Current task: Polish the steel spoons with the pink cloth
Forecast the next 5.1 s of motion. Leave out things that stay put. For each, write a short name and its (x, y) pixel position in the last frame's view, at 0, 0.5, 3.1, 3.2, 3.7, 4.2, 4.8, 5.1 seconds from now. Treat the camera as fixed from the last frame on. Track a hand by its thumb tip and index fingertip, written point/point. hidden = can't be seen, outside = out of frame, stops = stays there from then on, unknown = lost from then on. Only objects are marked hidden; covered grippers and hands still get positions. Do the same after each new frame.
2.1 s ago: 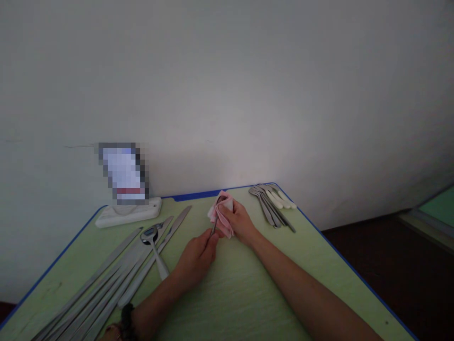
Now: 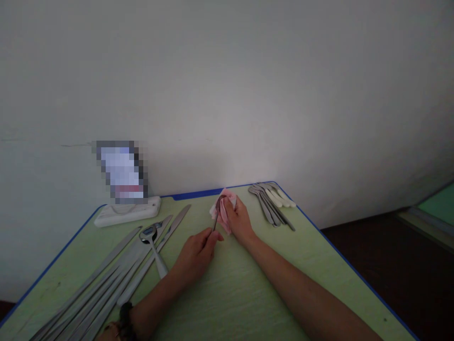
steel spoon: (215, 225) (213, 226) (214, 224) (212, 223) (221, 222) (218, 225) (224, 231) (218, 229)
pink cloth: (223, 209) (222, 212) (226, 208) (225, 208) (233, 204) (223, 211) (229, 212) (223, 214)
left hand: (218, 231)/(222, 240) (221, 236)/(217, 246) (208, 228)/(214, 235) (207, 224)/(212, 235) (219, 231)/(216, 246) (217, 231)/(218, 222) (223, 236)/(228, 236) (218, 235)/(222, 234)
right hand: (225, 197)/(220, 195) (224, 198)/(219, 198) (233, 192)/(225, 198) (233, 191)/(226, 197) (242, 188)/(232, 190) (225, 200)/(223, 202) (229, 193)/(228, 201) (222, 197)/(219, 203)

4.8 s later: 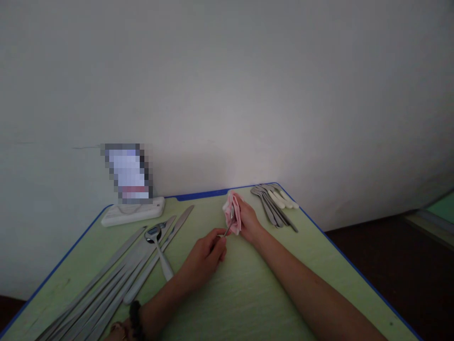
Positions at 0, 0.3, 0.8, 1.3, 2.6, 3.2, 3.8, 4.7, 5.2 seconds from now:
steel spoon: (227, 231) (221, 229) (219, 226) (218, 211) (218, 199) (217, 194) stops
pink cloth: (232, 212) (226, 214) (226, 209) (223, 195) (222, 188) (223, 184) (221, 184) (220, 187) (220, 190)
left hand: (226, 236)/(231, 236) (221, 235)/(225, 234) (220, 235)/(220, 220) (221, 220)/(217, 207) (219, 202)/(214, 204) (216, 197)/(211, 199) (214, 197)/(210, 200) (218, 197)/(213, 202) (216, 197)/(217, 202)
right hand: (232, 193)/(230, 202) (225, 198)/(221, 204) (224, 200)/(221, 202) (221, 191)/(222, 192) (222, 185)/(225, 186) (222, 180)/(226, 181) (221, 180)/(224, 182) unknown

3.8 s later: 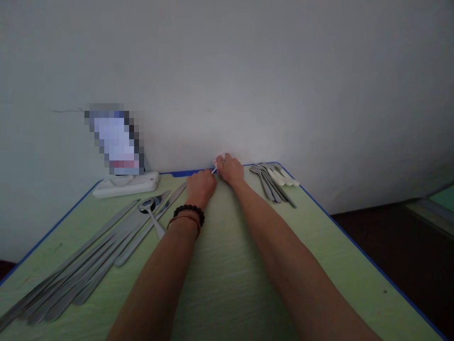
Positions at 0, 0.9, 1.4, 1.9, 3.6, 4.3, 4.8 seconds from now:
steel spoon: (214, 170) (214, 172) (213, 172) (222, 177) (212, 180) stops
pink cloth: (219, 161) (218, 164) (217, 166) (225, 166) (218, 170) (223, 168) (215, 171)
left hand: (211, 174)/(208, 177) (215, 174)/(210, 179) (213, 172)/(214, 179) (222, 178)/(217, 183) (212, 183)/(217, 191) stops

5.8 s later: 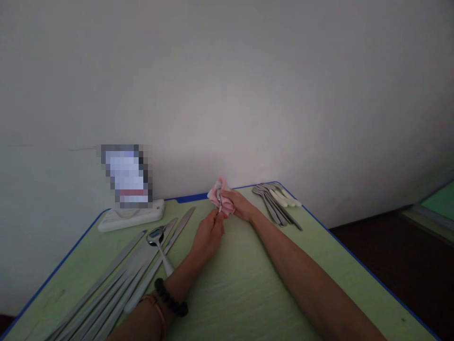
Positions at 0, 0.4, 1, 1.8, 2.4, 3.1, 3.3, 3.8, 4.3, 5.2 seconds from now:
pink cloth: (221, 197) (226, 196) (224, 195) (228, 192) (218, 191) (223, 189) (227, 183) (214, 197) (224, 191) (216, 196)
left hand: (222, 213)/(227, 219) (227, 216)/(230, 222) (228, 216)/(230, 224) (226, 215)/(226, 229) (221, 211)/(221, 218) (225, 215)/(226, 220) stops
right hand: (219, 189)/(218, 195) (225, 182)/(223, 192) (221, 185)/(218, 190) (233, 177)/(222, 181) (228, 185)/(223, 186) (226, 184)/(225, 183) (232, 179)/(230, 180) (219, 193)/(218, 194) (224, 186)/(222, 187) (219, 187)/(223, 203)

